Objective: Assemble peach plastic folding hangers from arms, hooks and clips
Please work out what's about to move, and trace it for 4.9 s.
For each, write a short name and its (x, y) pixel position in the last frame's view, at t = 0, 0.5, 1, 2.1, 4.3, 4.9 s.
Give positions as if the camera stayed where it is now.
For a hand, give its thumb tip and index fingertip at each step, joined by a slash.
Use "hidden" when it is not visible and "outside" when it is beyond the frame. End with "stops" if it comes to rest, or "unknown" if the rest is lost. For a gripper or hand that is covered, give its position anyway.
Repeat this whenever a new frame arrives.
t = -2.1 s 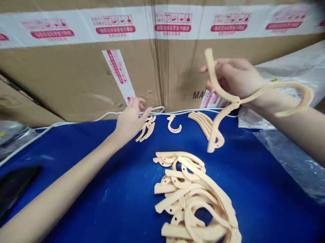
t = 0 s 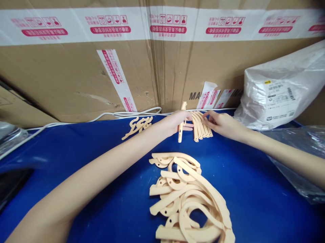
peach hanger arm: (182, 123) (180, 123) (187, 119) (191, 109) (219, 106) (210, 121)
peach hanger hook: hidden hidden hidden (185, 127) (175, 129) (175, 129)
peach hanger clip: hidden hidden hidden hidden (133, 115) (131, 129)
left hand: (194, 120)/(196, 115) (193, 120)/(194, 116) (187, 97)/(190, 112) (181, 110)/(178, 124) (139, 114)/(130, 120) (165, 174)/(161, 161)
right hand: (204, 122)/(203, 119) (203, 124)/(200, 118) (184, 116)/(184, 122) (198, 110)/(203, 115) (215, 101)/(218, 104) (214, 128)/(210, 129)

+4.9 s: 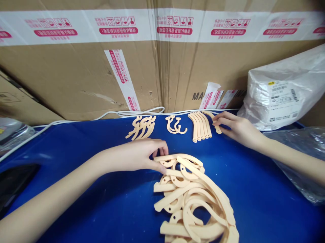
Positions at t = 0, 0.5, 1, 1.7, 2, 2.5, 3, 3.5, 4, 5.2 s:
peach hanger arm: (213, 120) (208, 124) (207, 127) (207, 127) (207, 127) (207, 127) (207, 127) (207, 127) hidden hidden
peach folding hanger: (179, 159) (179, 153) (195, 138) (237, 125) (212, 116) (167, 120) (171, 125) (183, 135) (198, 134) (192, 114)
peach hanger clip: hidden hidden (177, 129) (146, 118) (149, 132) hidden hidden hidden hidden hidden
peach hanger arm: hidden hidden hidden (217, 106) (227, 78) (192, 113) (221, 118) (215, 124) (210, 123) (212, 130)
peach hanger hook: hidden hidden hidden (292, 99) (279, 110) (179, 129) hidden hidden hidden (182, 115)
peach hanger clip: hidden hidden hidden (236, 156) (204, 143) (157, 139) hidden hidden hidden hidden
left hand: (171, 170)/(166, 158) (169, 157)/(166, 154) (178, 110)/(181, 116) (151, 111)/(145, 120) (159, 104)/(166, 114) (181, 128)/(184, 119) (177, 130)/(176, 131) (175, 137)/(181, 131) (200, 137)/(195, 130) (185, 92)/(182, 106)
right hand: (217, 127)/(214, 128) (215, 130)/(210, 130) (185, 119)/(180, 113) (208, 96)/(201, 102) (227, 73)/(223, 71) (199, 117)/(198, 112) (205, 107)/(208, 119) (208, 114)/(211, 116) (206, 116)/(206, 115) (190, 106)/(189, 117)

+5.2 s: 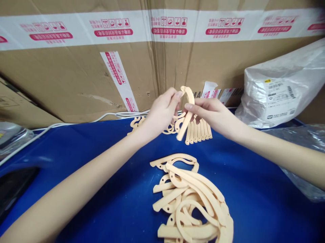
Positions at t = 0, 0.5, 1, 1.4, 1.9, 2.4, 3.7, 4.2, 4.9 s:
peach folding hanger: (187, 113) (184, 102) (223, 114) (208, 96) (186, 120) (217, 98) (206, 122) stops
peach hanger hook: (178, 115) (177, 124) (168, 124) (168, 125) (167, 125) (166, 127) (166, 127) hidden hidden
peach hanger clip: hidden hidden (259, 152) (172, 135) (169, 138) (146, 115) (147, 126) hidden hidden
peach folding hanger: (175, 159) (175, 159) (175, 159) (175, 159) (175, 159) (175, 159) (176, 148) (189, 129) (237, 123)
peach hanger clip: hidden hidden hidden hidden hidden hidden hidden (171, 132) (136, 120)
left hand: (180, 92)/(178, 106) (177, 104)/(172, 118) (168, 119)/(162, 126) (184, 107)/(187, 123) (181, 118)/(182, 128) (148, 109)/(149, 118) (163, 151)/(160, 154) (167, 108)/(166, 118) (140, 109)/(139, 120)
right hand: (185, 106)/(185, 117) (195, 106)/(193, 108) (211, 95)/(203, 96) (218, 90)/(228, 82) (194, 123)/(196, 123) (216, 96)/(221, 107) (179, 155)/(181, 149) (174, 113)/(171, 113) (195, 97)/(191, 106)

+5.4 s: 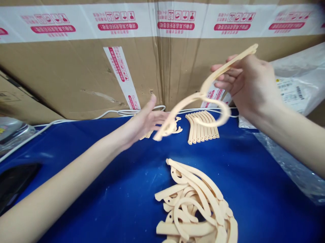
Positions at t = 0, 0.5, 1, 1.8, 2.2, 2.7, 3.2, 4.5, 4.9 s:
peach folding hanger: (183, 107) (169, 113) (178, 121) (197, 136) (196, 138) (201, 107) (194, 101) (201, 101) (185, 122)
peach hanger arm: (226, 68) (196, 99) (219, 114) (216, 122) (214, 123) (215, 123) (215, 124) (215, 124) hidden
peach hanger hook: (219, 115) (186, 120) hidden hidden hidden hidden (174, 109) hidden hidden
peach hanger clip: (167, 128) (167, 138) hidden hidden hidden hidden hidden (163, 133) (165, 147)
left hand: (158, 99)/(169, 118) (185, 112)/(192, 117) (185, 122)/(180, 128) (191, 142)/(191, 134) (183, 139)/(188, 134) (196, 103)/(194, 112) (170, 109)/(168, 123) (177, 107)/(182, 123) (180, 120)/(181, 127)
right hand: (231, 64)/(229, 62) (201, 105)/(197, 95) (206, 102)/(208, 119) (214, 115)/(213, 117) (212, 121)/(211, 116) (191, 124)/(187, 125) (199, 104)/(193, 101) (208, 100)/(216, 92) (195, 126)/(192, 128)

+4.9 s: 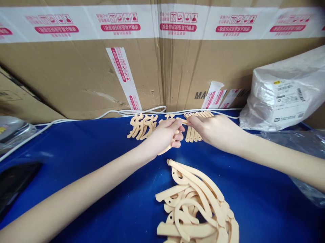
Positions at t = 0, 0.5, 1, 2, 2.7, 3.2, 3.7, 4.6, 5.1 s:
peach folding hanger: (186, 122) (207, 105) (211, 119) (212, 117) hidden hidden hidden hidden hidden
peach hanger clip: (167, 147) (148, 115) (147, 120) (146, 127) hidden hidden hidden hidden hidden
peach folding hanger: (200, 175) (200, 175) (200, 175) (200, 176) (223, 164) (258, 150) (268, 147) (170, 133) (170, 133)
peach hanger clip: hidden hidden hidden hidden (162, 150) (156, 130) (138, 119) hidden hidden
peach hanger arm: hidden hidden hidden hidden hidden (221, 130) (237, 116) (213, 140) (201, 129)
peach hanger hook: hidden hidden hidden hidden (199, 192) (294, 126) (305, 112) (186, 141) (186, 141)
peach hanger clip: hidden hidden hidden hidden hidden (283, 183) (285, 204) (164, 157) (162, 155)
left hand: (181, 121)/(182, 128) (151, 108)/(152, 115) (152, 113)/(150, 111) (181, 166)/(177, 166) (181, 121)/(177, 137) (159, 108)/(155, 120) (152, 113)/(146, 111) (186, 141)/(189, 135) (190, 142)/(198, 136)
right hand: (196, 127)/(193, 129) (202, 102)/(202, 106) (199, 128)/(191, 129) (195, 137)/(189, 135) (194, 136)/(190, 136) (205, 119)/(214, 134) (222, 94)/(212, 105) (202, 129)/(199, 129) (208, 133)/(199, 130)

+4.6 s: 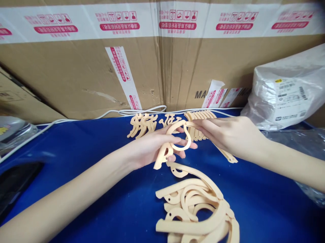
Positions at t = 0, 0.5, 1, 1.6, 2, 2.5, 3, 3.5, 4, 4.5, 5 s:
peach folding hanger: (170, 133) (170, 132) (176, 125) (179, 122) (177, 124) (188, 99) (199, 107) (220, 110) (220, 98) (188, 114) (216, 109)
peach hanger arm: (213, 140) (201, 129) (214, 125) (216, 129) (217, 127) stops
peach hanger hook: (186, 140) (186, 141) hidden hidden hidden (172, 99) (165, 127) (178, 122) (176, 128) stops
peach hanger clip: (164, 157) (162, 154) hidden hidden hidden hidden (225, 152) (263, 146) (182, 139) (175, 131) (148, 110)
left hand: (186, 141)/(189, 134) (190, 142)/(198, 136) (184, 133)/(186, 125) (189, 129)/(191, 121) (190, 113)/(189, 117) (171, 96)/(167, 111) (175, 109)/(164, 124) (178, 110)/(174, 121) (185, 104)/(184, 123) (183, 115)/(185, 123) (152, 106)/(153, 114)
right hand: (202, 129)/(199, 128) (209, 132)/(199, 130) (203, 112)/(200, 110) (197, 115)/(194, 110) (194, 107)/(193, 113) (194, 106)/(189, 104) (202, 109)/(195, 112) (208, 102)/(204, 111) (225, 98)/(228, 93) (196, 120)/(196, 119) (206, 102)/(206, 109)

